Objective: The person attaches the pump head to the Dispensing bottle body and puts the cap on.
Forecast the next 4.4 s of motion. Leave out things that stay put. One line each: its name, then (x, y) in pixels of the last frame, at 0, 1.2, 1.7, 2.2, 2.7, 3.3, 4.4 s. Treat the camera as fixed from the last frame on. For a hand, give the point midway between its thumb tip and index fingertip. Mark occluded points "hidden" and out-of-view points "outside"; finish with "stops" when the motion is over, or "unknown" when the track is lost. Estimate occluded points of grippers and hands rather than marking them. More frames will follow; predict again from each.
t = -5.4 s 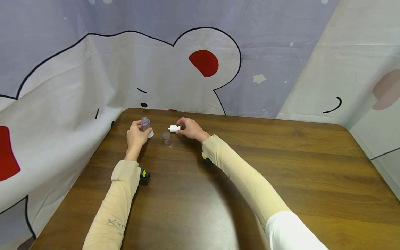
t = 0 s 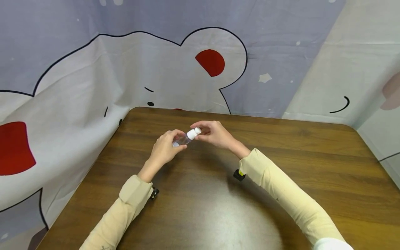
right hand: (193, 133) (190, 133) (193, 136) (190, 138) (189, 136) (192, 140) (193, 143)

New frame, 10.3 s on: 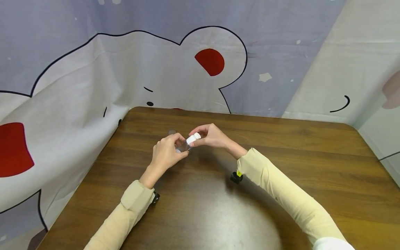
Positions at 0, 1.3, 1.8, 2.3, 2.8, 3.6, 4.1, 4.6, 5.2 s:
white pump head: (193, 139) (186, 137) (185, 137) (184, 138) (185, 136) (188, 136) (190, 136) (192, 135) (194, 133)
clear plastic cap: (173, 133) (173, 133) (173, 133) (173, 132) (179, 130) (198, 125) stops
right hand: (191, 141) (181, 126) (176, 130) (173, 133) (178, 131) (195, 124) (201, 117) (204, 116) (200, 120)

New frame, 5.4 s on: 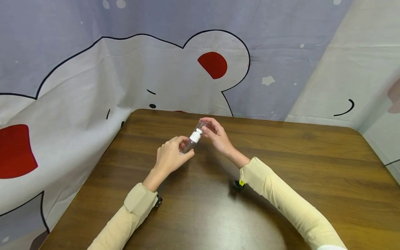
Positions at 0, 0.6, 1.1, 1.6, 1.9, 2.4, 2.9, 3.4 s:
clear bottle body with white base: (188, 147) (189, 146) (188, 146) (188, 150) (188, 150) (185, 152) (182, 148) (178, 147)
white pump head: (196, 135) (196, 135) (195, 134) (194, 136) (194, 136) (189, 138) (182, 137) (177, 137)
clear plastic cap: (200, 128) (198, 131) (196, 132) (194, 134) (194, 135) (189, 136) (181, 135) (176, 135)
left hand: (191, 146) (191, 144) (191, 144) (191, 146) (190, 147) (187, 147) (182, 144) (178, 143)
right hand: (201, 124) (199, 127) (197, 128) (196, 131) (196, 133) (188, 135) (191, 139) (199, 146)

